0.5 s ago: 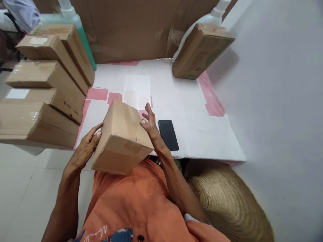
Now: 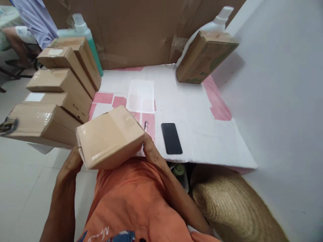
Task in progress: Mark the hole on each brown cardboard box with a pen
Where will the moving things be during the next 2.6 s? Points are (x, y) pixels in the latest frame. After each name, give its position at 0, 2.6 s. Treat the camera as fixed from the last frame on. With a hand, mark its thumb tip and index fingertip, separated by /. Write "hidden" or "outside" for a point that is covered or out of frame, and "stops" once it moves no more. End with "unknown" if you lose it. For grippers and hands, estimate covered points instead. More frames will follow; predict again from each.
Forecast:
plain brown cardboard box: (110, 138) (109, 157)
left hand: (95, 138)/(94, 143) (99, 136)/(97, 134)
right hand: (141, 127)/(127, 123) (137, 147)/(133, 170)

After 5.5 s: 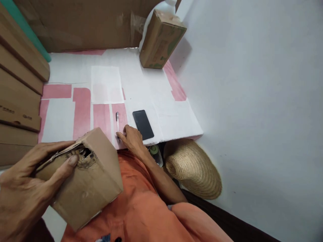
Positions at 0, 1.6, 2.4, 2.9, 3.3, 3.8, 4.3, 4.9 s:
plain brown cardboard box: (83, 178) (81, 183) hidden hidden (86, 179) (76, 195) (68, 197) (72, 194)
clear pen with black ends: (118, 127) (96, 166) (125, 114) (122, 117) stops
black smartphone: (143, 124) (143, 124) (143, 124) (141, 123) (142, 127) (108, 179) (103, 182) (105, 184)
left hand: (77, 153)/(71, 146) (68, 147)/(79, 141) unknown
right hand: (118, 133)/(122, 132) (91, 159)/(84, 165) (122, 120)/(124, 118) (137, 132)/(147, 124) (139, 129)/(140, 126) (124, 186)/(98, 167) (116, 157)/(94, 171) (120, 163)/(112, 171)

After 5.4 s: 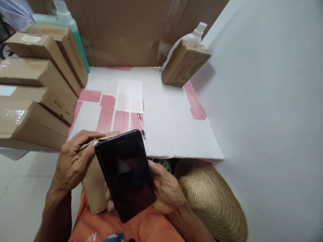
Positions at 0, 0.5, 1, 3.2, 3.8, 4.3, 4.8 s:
plain brown cardboard box: (95, 180) (97, 179) (102, 177) (124, 148) (163, 114) (164, 111) (153, 111)
black smartphone: (126, 175) (127, 176) (137, 171) (163, 137) stops
left hand: (98, 142)/(103, 140) (99, 143)/(103, 138) (97, 141)/(104, 137) (87, 152)/(94, 132) (146, 103)/(142, 88) (147, 107)/(143, 90) (132, 116)/(125, 94)
right hand: (143, 161)/(132, 166) (147, 162)/(136, 176) (155, 154)/(139, 159) (150, 137)/(139, 132) (190, 107)/(164, 111) (192, 106)/(170, 113) (167, 106)/(154, 112)

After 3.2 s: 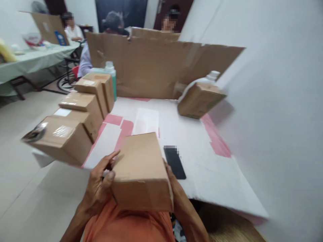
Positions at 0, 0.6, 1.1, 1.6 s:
plain brown cardboard box: (141, 172) (181, 146) (183, 143) (172, 141)
left hand: (113, 169)/(118, 151) (166, 134)/(163, 121) (167, 137)/(164, 122) (154, 143)/(149, 124)
right hand: (167, 166)/(156, 159) (210, 144)/(182, 143) (212, 144)/(188, 146) (186, 139)/(172, 142)

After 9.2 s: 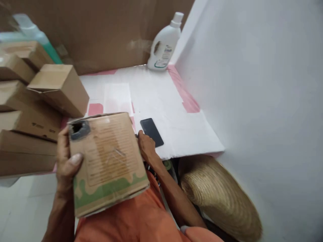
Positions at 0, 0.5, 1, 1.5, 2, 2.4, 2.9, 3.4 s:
cardboard box with green print: (108, 163) (114, 165) (115, 172) (116, 164) (110, 175) (109, 179) (109, 175) (104, 174)
clear pen with black ends: (156, 127) (183, 121) (116, 133) (120, 131) (133, 128) (131, 137) (153, 100) hidden
left hand: (82, 152)/(77, 125) (79, 140)/(87, 128) (82, 132)/(90, 129) (90, 132)/(94, 125) (95, 151)/(90, 130) (95, 154)/(89, 132) (92, 154)/(88, 133) (85, 147)/(79, 131)
right hand: (136, 140)/(136, 138) (152, 111)/(157, 114) (81, 126)/(84, 135) (85, 116)/(83, 114) (84, 136)/(90, 130) (89, 149)/(85, 151) (114, 102)/(115, 101) unknown

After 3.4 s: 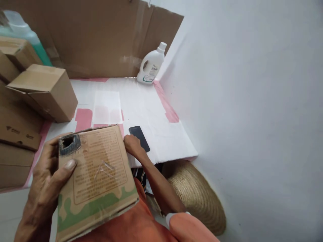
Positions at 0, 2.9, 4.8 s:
cardboard box with green print: (96, 180) (80, 220) (120, 140)
black smartphone: (140, 138) (88, 192) hidden
left hand: (79, 151)/(71, 135) (67, 169)/(78, 145) (108, 176)/(86, 140)

